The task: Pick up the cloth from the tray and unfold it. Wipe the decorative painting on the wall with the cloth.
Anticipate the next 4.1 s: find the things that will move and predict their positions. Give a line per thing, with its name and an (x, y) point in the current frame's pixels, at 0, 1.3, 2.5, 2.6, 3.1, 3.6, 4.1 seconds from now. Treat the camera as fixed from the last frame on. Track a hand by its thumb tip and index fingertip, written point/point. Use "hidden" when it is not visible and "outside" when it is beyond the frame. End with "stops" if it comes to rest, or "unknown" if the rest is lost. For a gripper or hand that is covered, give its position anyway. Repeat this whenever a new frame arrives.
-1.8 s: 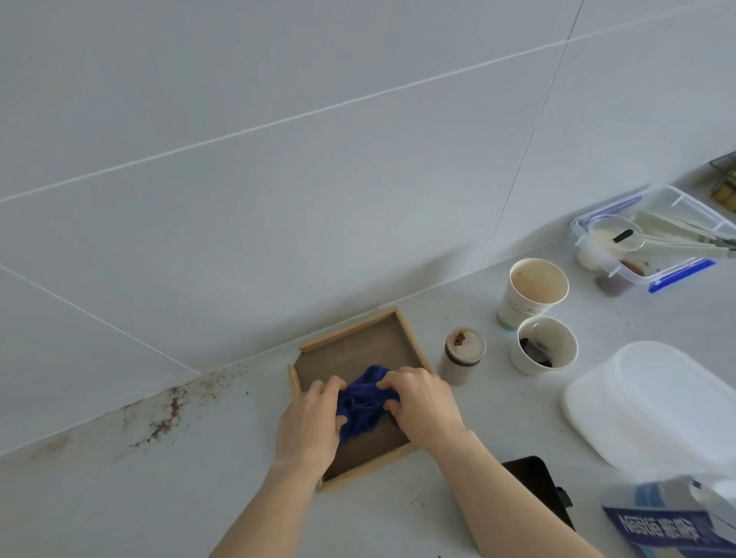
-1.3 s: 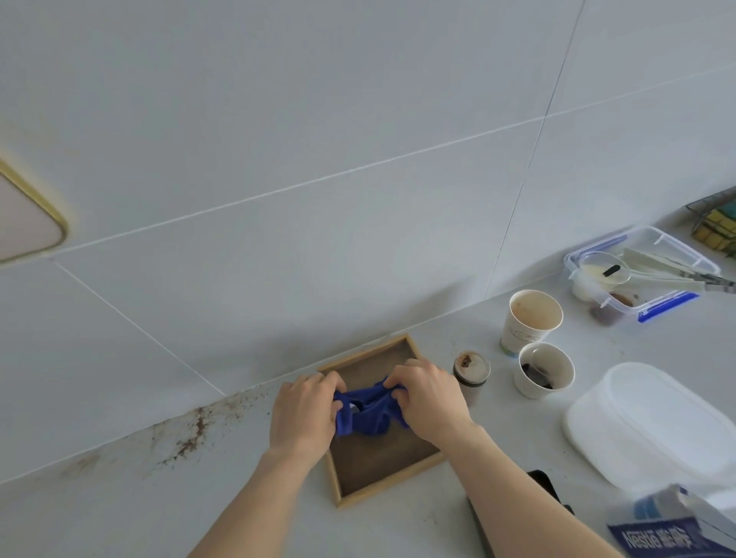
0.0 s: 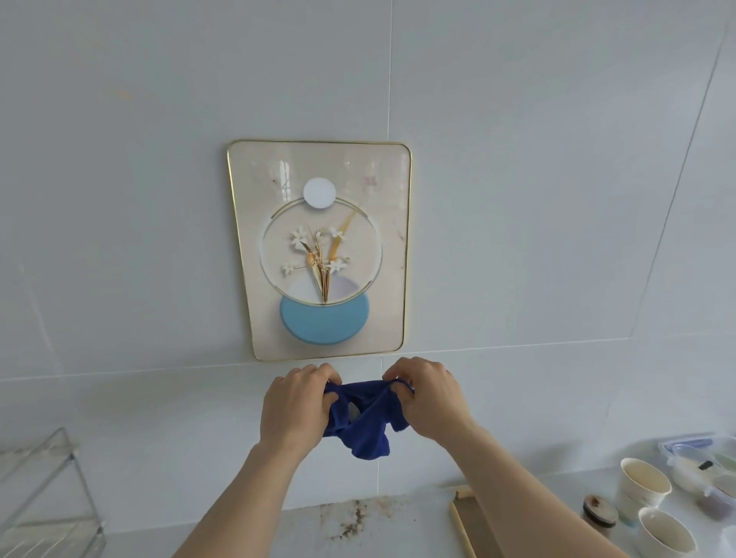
blue cloth: (366, 415) (393, 298) (394, 215) (395, 221) (396, 267) (408, 289) (377, 161)
left hand: (330, 382)/(337, 376) (394, 302)/(396, 283) (356, 236)/(342, 201) stops
right hand: (404, 382)/(386, 380) (390, 280)/(387, 273) (392, 216)/(390, 198) (395, 225)/(390, 207) (404, 277)/(387, 251) (413, 299)/(399, 277) (387, 163)/(371, 136)

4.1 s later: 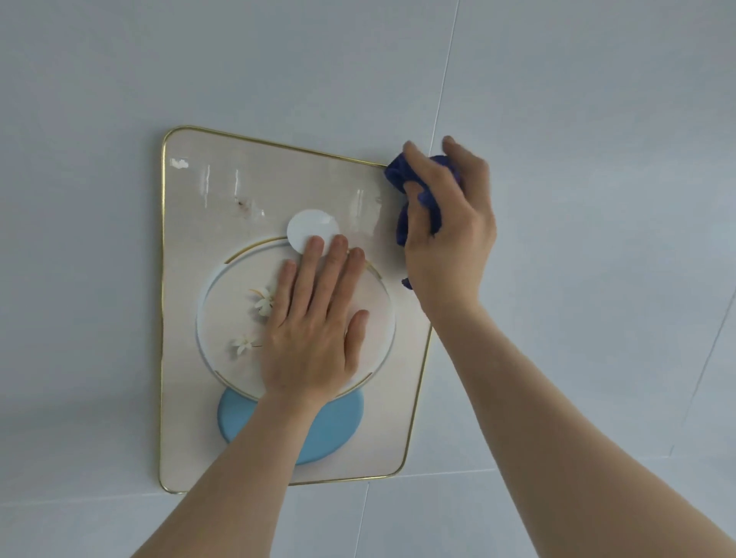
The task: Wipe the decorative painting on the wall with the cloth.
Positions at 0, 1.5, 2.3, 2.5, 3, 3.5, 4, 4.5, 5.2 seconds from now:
blue cloth: (419, 196) (405, 263) (416, 261) (323, 202) (278, 194) (261, 222) (282, 294) (320, 345) (428, 406)
left hand: (356, 303)/(347, 246) (360, 308)/(346, 249) (296, 281)/(279, 219) (203, 238)/(168, 168) (188, 237)/(168, 174) (188, 239)/(166, 176) (183, 239)/(162, 174) (192, 241)/(161, 176) (187, 247)/(147, 187)
right hand: (429, 201)/(412, 157) (405, 267)/(381, 242) (429, 221)/(412, 199) (329, 178)/(308, 141) (249, 188)/(240, 153) (231, 228)/(209, 188) (251, 299)/(211, 276) (297, 348)/(262, 344) (429, 401)/(401, 400)

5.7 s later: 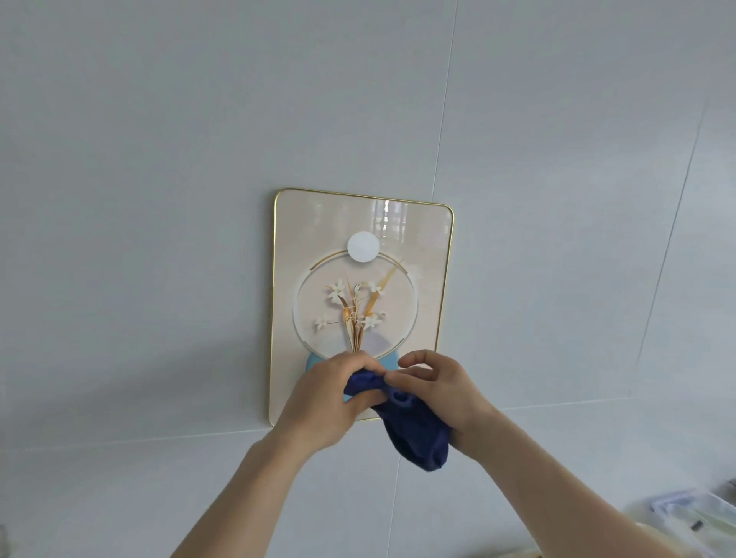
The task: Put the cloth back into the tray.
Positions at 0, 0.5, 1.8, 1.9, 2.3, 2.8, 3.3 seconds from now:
blue cloth: (408, 420) (344, 421) (453, 508) (474, 508) (549, 516) outside outside
left hand: (386, 390)/(386, 372) (329, 363)/(331, 360) (434, 430)/(432, 428) (455, 435)/(452, 430) (531, 464)/(529, 460) (533, 555)/(538, 544) outside
right hand: (385, 377)/(397, 371) (408, 425)/(398, 417) (493, 430)/(482, 425) (511, 434)/(500, 429) (575, 460)/(564, 457) (584, 545)/(562, 537) outside

